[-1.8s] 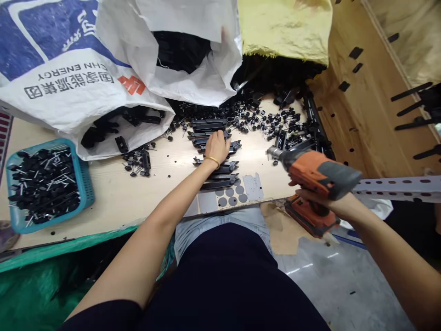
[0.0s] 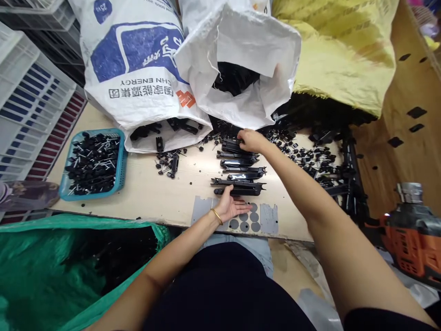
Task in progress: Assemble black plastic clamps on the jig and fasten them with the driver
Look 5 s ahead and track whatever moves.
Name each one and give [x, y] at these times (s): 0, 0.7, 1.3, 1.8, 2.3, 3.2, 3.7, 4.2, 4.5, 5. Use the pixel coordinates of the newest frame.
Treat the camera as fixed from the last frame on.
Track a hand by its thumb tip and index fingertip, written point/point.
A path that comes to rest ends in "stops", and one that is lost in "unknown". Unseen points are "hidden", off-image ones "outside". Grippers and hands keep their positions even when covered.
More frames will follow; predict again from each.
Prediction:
bunch of assembled black clamps: [239, 170] [241, 179] [252, 189] [215, 206] [76, 280] hidden hidden hidden hidden hidden
left hand: [232, 185]/[246, 195] [228, 189]/[237, 191] [237, 180]/[238, 183] [207, 217]/[206, 205] [120, 269]/[132, 271] [199, 141]/[186, 125] [209, 147]/[199, 132] stops
right hand: [242, 145]/[238, 140] [241, 167]/[245, 162] [259, 176]/[260, 177] [217, 206]/[213, 196] [111, 256]/[116, 249] [244, 187]/[243, 182] [235, 93]/[232, 71] unknown

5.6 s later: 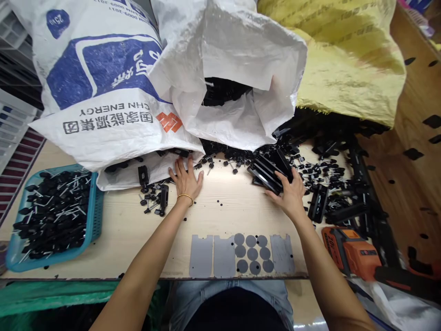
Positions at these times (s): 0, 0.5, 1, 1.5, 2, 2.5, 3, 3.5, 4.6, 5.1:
black plastic clamp channel: hidden [266, 175] [261, 219] [249, 233] [252, 241] [244, 239] [247, 241] [246, 240] [246, 240] [249, 240]
short black plastic link: hidden hidden [186, 208] [179, 201] [228, 235] [234, 237] [236, 234] [236, 234] [237, 231] [242, 234]
left hand: [201, 172]/[189, 157] [192, 191]/[186, 176] [187, 212]/[185, 205] [179, 204]/[177, 205] [228, 237]/[222, 228] [236, 241]/[234, 229] [236, 237]/[235, 226] [237, 237]/[234, 226] [244, 236]/[244, 228] [244, 231]/[245, 223]
right hand: [267, 190]/[275, 174] [269, 188]/[275, 175] [266, 232]/[273, 222] [253, 242]/[260, 238] [250, 253]/[255, 234] [246, 250]/[243, 229] [245, 250]/[241, 229] [245, 249]/[241, 229] [246, 249]/[244, 225] [247, 248]/[246, 223]

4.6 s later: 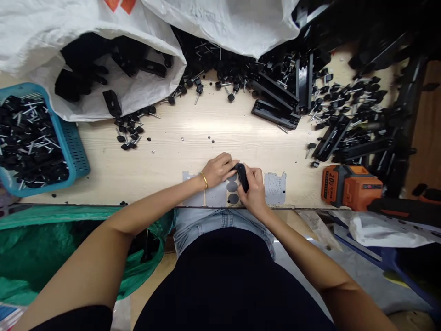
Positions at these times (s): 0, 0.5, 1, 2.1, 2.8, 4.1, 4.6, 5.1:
black plastic clamp channel: [243, 177] [247, 176] [246, 176] [231, 182] [228, 176] [232, 194] [234, 173] [233, 172]
short black plastic link: [234, 168] [239, 170] [237, 172] [214, 175] [232, 210] [230, 223] [219, 194] hidden
forked black plastic arm: hidden hidden hidden hidden [278, 157] [267, 168] [270, 165] [270, 169]
left hand: [241, 173]/[242, 166] [241, 167]/[243, 160] [241, 170]/[243, 161] [209, 179]/[213, 160] [236, 173]/[233, 174] [233, 194]/[239, 186] [231, 172]/[238, 166] [234, 169]/[238, 166]

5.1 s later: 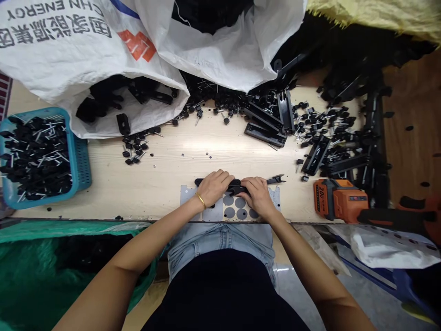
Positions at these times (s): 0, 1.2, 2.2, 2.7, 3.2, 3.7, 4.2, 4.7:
black plastic clamp channel: [227, 185] [233, 186] [221, 183] [223, 186] [222, 186] [213, 185] [216, 178] [224, 180]
short black plastic link: hidden [212, 203] [208, 196] [210, 199] [211, 201] [208, 195] [212, 184] [222, 203]
small black knob screw: hidden hidden [296, 145] [252, 180] [241, 186] hidden hidden hidden
left hand: [228, 183]/[232, 180] [226, 175]/[234, 165] [201, 175]/[196, 169] [202, 188]/[204, 185] [204, 187]/[204, 184] [212, 198]/[190, 177] [213, 191]/[196, 172] [214, 182]/[214, 162]
right hand: [238, 190]/[239, 186] [298, 150]/[300, 143] [294, 149]/[298, 143] [249, 181]/[254, 178] [244, 185]/[242, 185] [221, 194]/[208, 182] [218, 184]/[201, 174] [226, 203]/[215, 200]

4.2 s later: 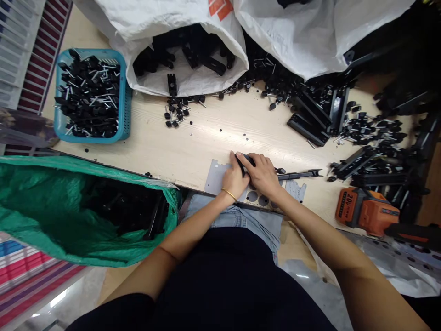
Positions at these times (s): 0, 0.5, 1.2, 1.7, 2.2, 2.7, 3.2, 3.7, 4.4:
black plastic clamp channel: [249, 162] [261, 164] [259, 188] [257, 196] [255, 200] [254, 199] [258, 198] [256, 197] [257, 174]
short black plastic link: [242, 167] [248, 187] [258, 217] [254, 217] [258, 222] [257, 224] [258, 222] [258, 224] hidden
forked black plastic arm: [296, 175] [296, 175] [303, 164] [302, 163] [301, 159] [298, 159] [307, 166] [300, 156] [301, 161]
left hand: [242, 173]/[229, 151] [250, 164]/[255, 144] [262, 194]/[263, 191] [266, 182]/[268, 179] [269, 185]/[269, 178] [267, 180]/[270, 177] [271, 182]/[275, 178] [270, 181]/[274, 180] [264, 179]/[274, 155]
right hand: [250, 168]/[237, 153] [259, 186]/[250, 180] [292, 161]/[279, 174] [290, 162]/[275, 175] [288, 162]/[270, 178] [283, 163]/[268, 178] [293, 166]/[273, 177] [283, 159]/[271, 177] [309, 155]/[302, 152]

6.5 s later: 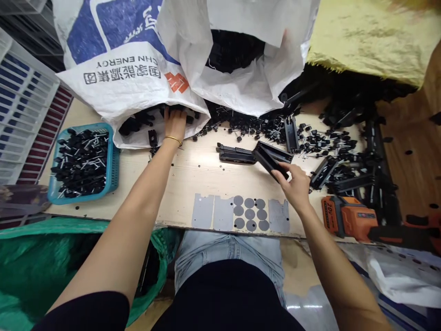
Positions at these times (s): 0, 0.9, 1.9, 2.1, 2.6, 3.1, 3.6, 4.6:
black plastic clamp channel: [270, 162] [242, 195] [245, 198] [245, 198] [245, 199] [244, 200] [244, 199] [253, 209]
short black plastic link: hidden [229, 191] [238, 196] stops
left hand: [188, 115]/[187, 114] [231, 194]/[229, 189] [239, 198]/[237, 191] [237, 199]/[235, 191] [238, 198]/[236, 190] [238, 195]/[237, 190] [241, 195]/[242, 190] [241, 193]/[244, 187]
right hand: [274, 169]/[277, 163] [245, 183]/[257, 182] [243, 202]/[242, 187] [243, 203]/[241, 187] [242, 203]/[239, 188] [242, 204]/[239, 188] [242, 205]/[240, 187] [335, 118]/[337, 117]

